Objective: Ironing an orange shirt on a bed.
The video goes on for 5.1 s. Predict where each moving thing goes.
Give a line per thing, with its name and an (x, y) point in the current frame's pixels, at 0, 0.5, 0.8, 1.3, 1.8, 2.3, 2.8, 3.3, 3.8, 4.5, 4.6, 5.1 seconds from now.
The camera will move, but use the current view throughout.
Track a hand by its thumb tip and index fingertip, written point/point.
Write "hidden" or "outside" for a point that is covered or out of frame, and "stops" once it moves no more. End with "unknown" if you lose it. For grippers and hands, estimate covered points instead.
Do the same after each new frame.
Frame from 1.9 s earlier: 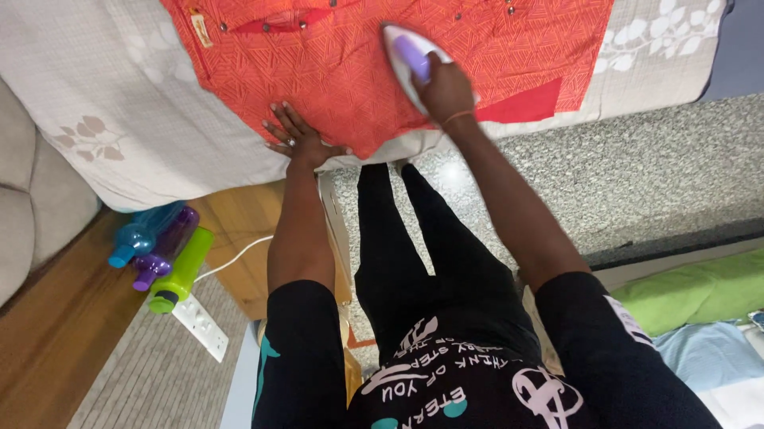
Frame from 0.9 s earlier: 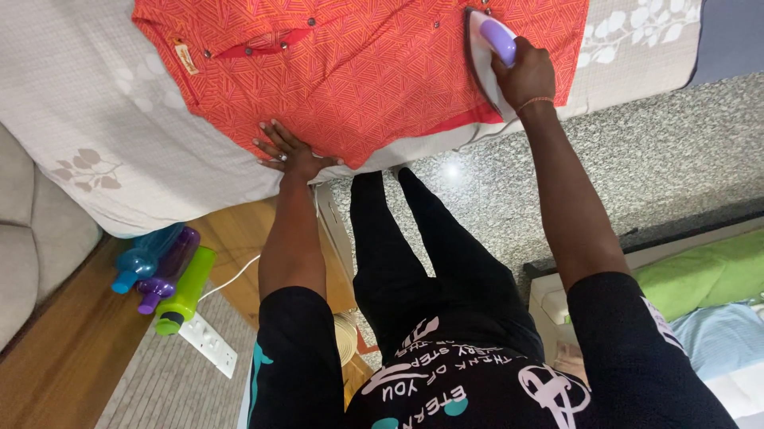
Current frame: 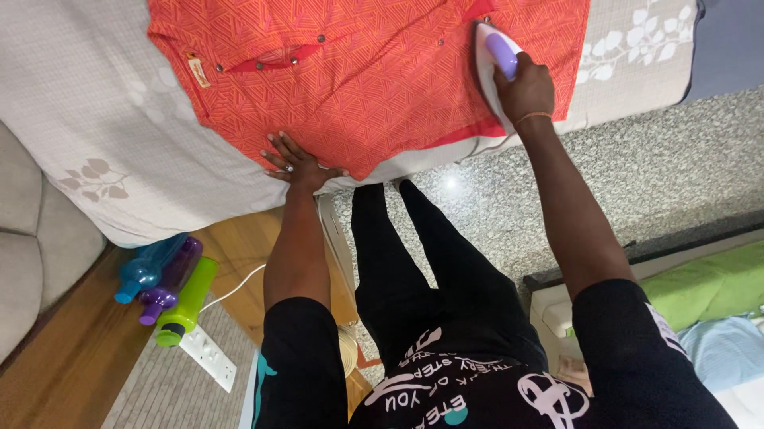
white and purple iron: (504, 72) (465, 71) (507, 42) (397, 132) (455, 77) (367, 144) (439, 88) (388, 146) (458, 139) (537, 202) (540, 196) (471, 174)
left hand: (348, 170)/(277, 135) (347, 175)/(279, 137) (346, 178)/(278, 139) (340, 183)/(275, 142) (340, 183)/(274, 144) (339, 183)/(274, 141) (340, 184)/(275, 143) (339, 184)/(275, 143) (341, 181)/(274, 140) (307, 191)/(306, 175) (350, 326)/(358, 297) outside
right hand: (492, 70)/(510, 64) (450, 70)/(470, 63) (492, 24)/(514, 23) (376, 141)/(388, 128) (440, 71)/(458, 64) (346, 150)/(360, 141) (423, 81)/(438, 82) (376, 152)/(386, 141) (455, 140)/(464, 132) (537, 194)/(547, 197) (540, 194)/(550, 195) (479, 185)/(487, 170)

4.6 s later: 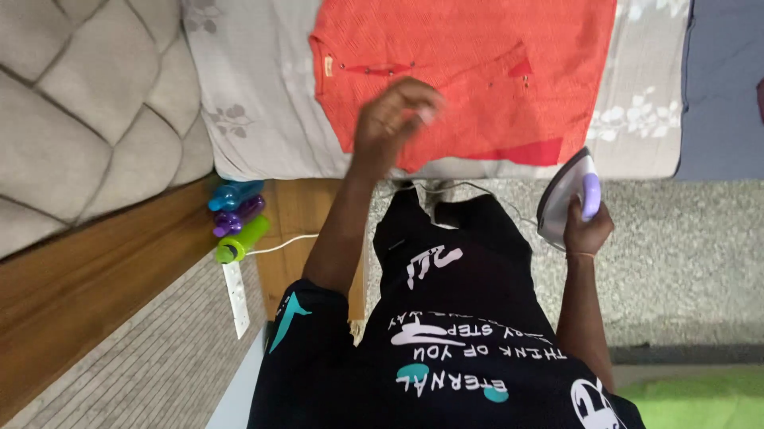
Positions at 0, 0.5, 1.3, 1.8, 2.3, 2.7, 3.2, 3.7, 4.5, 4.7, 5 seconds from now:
white and purple iron: (572, 200) (521, 132) (568, 137) (568, 127) (557, 114) (546, 131) (522, 110) (527, 126) (473, 181) (448, 190) (414, 202)
left hand: (423, 119)/(432, 112) outside outside (589, 198)/(542, 194) (390, 126)/(394, 127) (410, 92)/(406, 94) (465, 125)/(469, 129) (522, 139)/(504, 143) (452, 183)/(444, 200) (435, 192)/(434, 204) (412, 205)/(408, 210)
right hand: (572, 196)/(581, 203) (525, 140)/(534, 134) (567, 145)/(577, 145) (568, 133)/(571, 134) (553, 117)/(560, 125) (542, 140)/(545, 140) (519, 138)/(520, 123) (510, 164)/(511, 138) (468, 220)/(463, 202) (454, 223)/(445, 208) (454, 232)/(442, 217)

